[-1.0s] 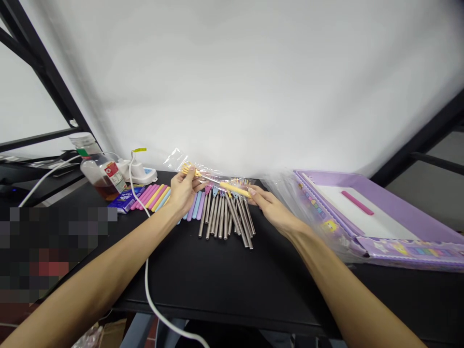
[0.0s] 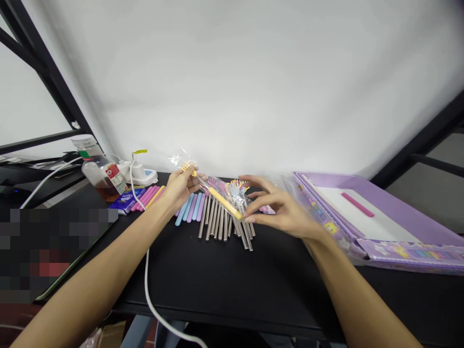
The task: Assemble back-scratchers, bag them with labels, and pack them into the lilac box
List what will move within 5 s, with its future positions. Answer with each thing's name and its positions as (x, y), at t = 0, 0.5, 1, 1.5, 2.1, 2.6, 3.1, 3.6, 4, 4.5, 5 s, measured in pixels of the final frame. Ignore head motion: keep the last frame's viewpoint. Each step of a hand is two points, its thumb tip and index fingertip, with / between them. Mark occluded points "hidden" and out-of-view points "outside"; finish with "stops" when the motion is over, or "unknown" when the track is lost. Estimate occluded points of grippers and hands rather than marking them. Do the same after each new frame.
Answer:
yellow back-scratcher: (210, 190) (224, 195) (273, 192) (281, 195) (289, 198) (286, 196) (283, 197) (276, 196) (229, 182) (221, 196) (227, 227)
clear plastic bag: (210, 186) (220, 186) (279, 183) (283, 185) (291, 192) (291, 188) (288, 189) (281, 189) (228, 178) (220, 192) (232, 233)
left hand: (194, 167)/(197, 169) (218, 162)/(217, 168) (288, 169)/(281, 175) (288, 162)/(282, 164) (300, 168)/(304, 172) (305, 166)/(307, 171) (298, 170)/(299, 173) (283, 161)/(281, 166) (213, 152)/(207, 158) (211, 166)/(207, 170) (230, 186)/(213, 165)
right hand: (245, 223)/(243, 218) (248, 220)/(252, 212) (270, 185)/(268, 190) (274, 178)/(267, 190) (283, 187)/(274, 196) (285, 184)/(277, 197) (278, 187)/(271, 196) (271, 187)/(263, 187) (261, 233)/(252, 184) (246, 213)/(252, 218) (255, 209)/(257, 214)

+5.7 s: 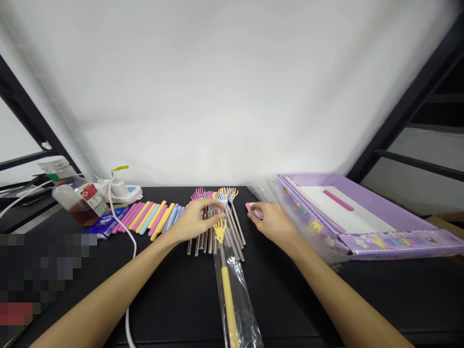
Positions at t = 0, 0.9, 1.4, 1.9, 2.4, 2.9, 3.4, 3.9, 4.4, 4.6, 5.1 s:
pink paper label: hidden (253, 205) (229, 188) (222, 198) (223, 197) (225, 200) (222, 206) stops
left hand: (224, 214)/(225, 211) (207, 206)/(216, 212) (219, 207)/(219, 200) (212, 188)/(218, 198) (223, 209)/(221, 195) stops
right hand: (250, 213)/(247, 211) (255, 208)/(250, 203) (233, 189)/(231, 178) (233, 199)/(227, 198) (234, 198)/(227, 195) (232, 200)/(227, 198) (240, 207)/(221, 201) (234, 208)/(224, 200) (232, 209)/(230, 205) (232, 209)/(231, 209) (231, 203)/(235, 195)

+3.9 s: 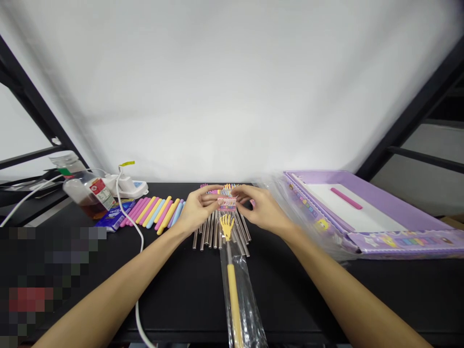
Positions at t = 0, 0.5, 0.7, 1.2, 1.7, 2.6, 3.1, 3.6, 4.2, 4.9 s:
yellow back-scratcher: (231, 275) (232, 275) (232, 275) (233, 276) (231, 274) (254, 212) (337, 190) (336, 205) (331, 206) (331, 206)
clear plastic bag: (236, 272) (237, 272) (237, 272) (238, 273) (236, 271) (258, 215) (337, 189) (338, 205) (332, 205) (332, 205)
pink paper label: (227, 203) (228, 203) (227, 203) (228, 204) (229, 205) (223, 155) (312, 152) (316, 175) (310, 178) (310, 178)
left hand: (227, 201)/(224, 189) (228, 203)/(224, 191) (228, 204)/(224, 191) (229, 203)/(225, 192) (222, 203)/(224, 206) (230, 171)/(216, 148) (319, 201)/(321, 191) (327, 208)/(327, 202) (217, 194)/(220, 196) (226, 211)/(230, 207)
right hand: (239, 204)/(229, 196) (237, 205)/(235, 202) (237, 205)/(236, 205) (236, 199)/(240, 191) (235, 201)/(241, 197) (239, 203)/(243, 211) (321, 183)/(327, 174) (322, 194)/(325, 189) (248, 191)/(247, 191) (248, 200)/(245, 194)

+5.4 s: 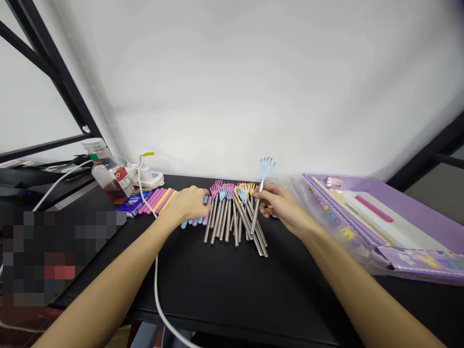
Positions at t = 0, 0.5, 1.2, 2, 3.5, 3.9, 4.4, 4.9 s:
telescopic metal rod with blue claw: (259, 196) (257, 197) (262, 194) (282, 187) (270, 183) (259, 193) (260, 198) (257, 201)
light blue handle grip: hidden hidden (221, 192) (227, 192) (227, 192) (219, 191) (217, 207) (215, 207)
left hand: (205, 204)/(209, 197) (204, 208)/(208, 200) (229, 188)/(227, 175) (231, 197)/(238, 186) (234, 194)/(233, 189) (221, 179)/(225, 187) (200, 158)/(225, 181) (194, 164)/(213, 179)
right hand: (254, 195)/(253, 197) (251, 195)/(253, 198) (261, 179)/(262, 184) (282, 170)/(282, 186) (287, 165)/(292, 181) (270, 182)/(277, 192) (272, 184)/(289, 194) (272, 188)/(284, 198)

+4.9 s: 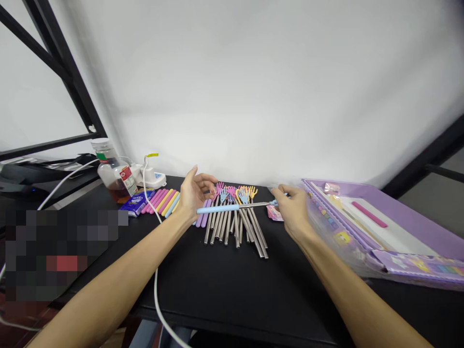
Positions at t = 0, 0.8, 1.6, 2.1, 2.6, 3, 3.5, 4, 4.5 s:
telescopic metal rod with blue claw: (259, 204) (256, 210) (260, 198) (254, 182) (270, 184) (272, 181) (280, 180) (258, 182) (259, 182)
light blue handle grip: (218, 209) (221, 211) (230, 202) (158, 176) (160, 175) (168, 176) (169, 172) (161, 176) hidden
left hand: (199, 166)/(216, 181) (201, 172)/(212, 186) (245, 206)/(248, 205) (197, 183)/(199, 185) (189, 182)/(189, 185) (214, 180)/(217, 179) (215, 176)/(216, 177) (216, 181)/(217, 180) (209, 180)/(209, 178)
right hand: (273, 192)/(285, 201) (266, 197)/(276, 208) (251, 191)/(263, 201) (317, 172)/(326, 184) (354, 182)/(345, 184) (345, 182)/(340, 178) (358, 175)/(344, 180) (331, 165)/(325, 180) (328, 170)/(322, 184)

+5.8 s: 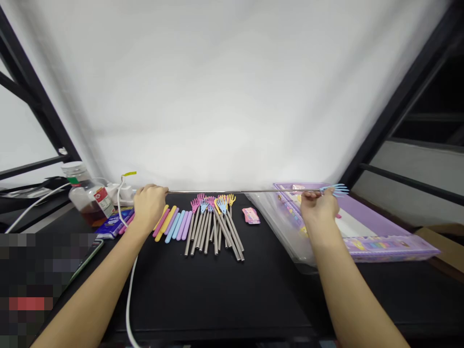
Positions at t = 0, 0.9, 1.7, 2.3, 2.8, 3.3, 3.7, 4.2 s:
telescopic metal rod with blue claw: (243, 191) (227, 196) (251, 191) (227, 185) (226, 195) (235, 199) (236, 202) (215, 177)
light blue handle grip: hidden (182, 204) (139, 195) hidden hidden (214, 214) (214, 216) (215, 219)
left hand: (165, 194)/(166, 197) (217, 202)/(218, 198) (171, 196)/(174, 197) (186, 193)/(187, 194) (213, 203)/(214, 199) (222, 213)/(224, 207) (222, 216)/(224, 210) (219, 196)/(223, 203)

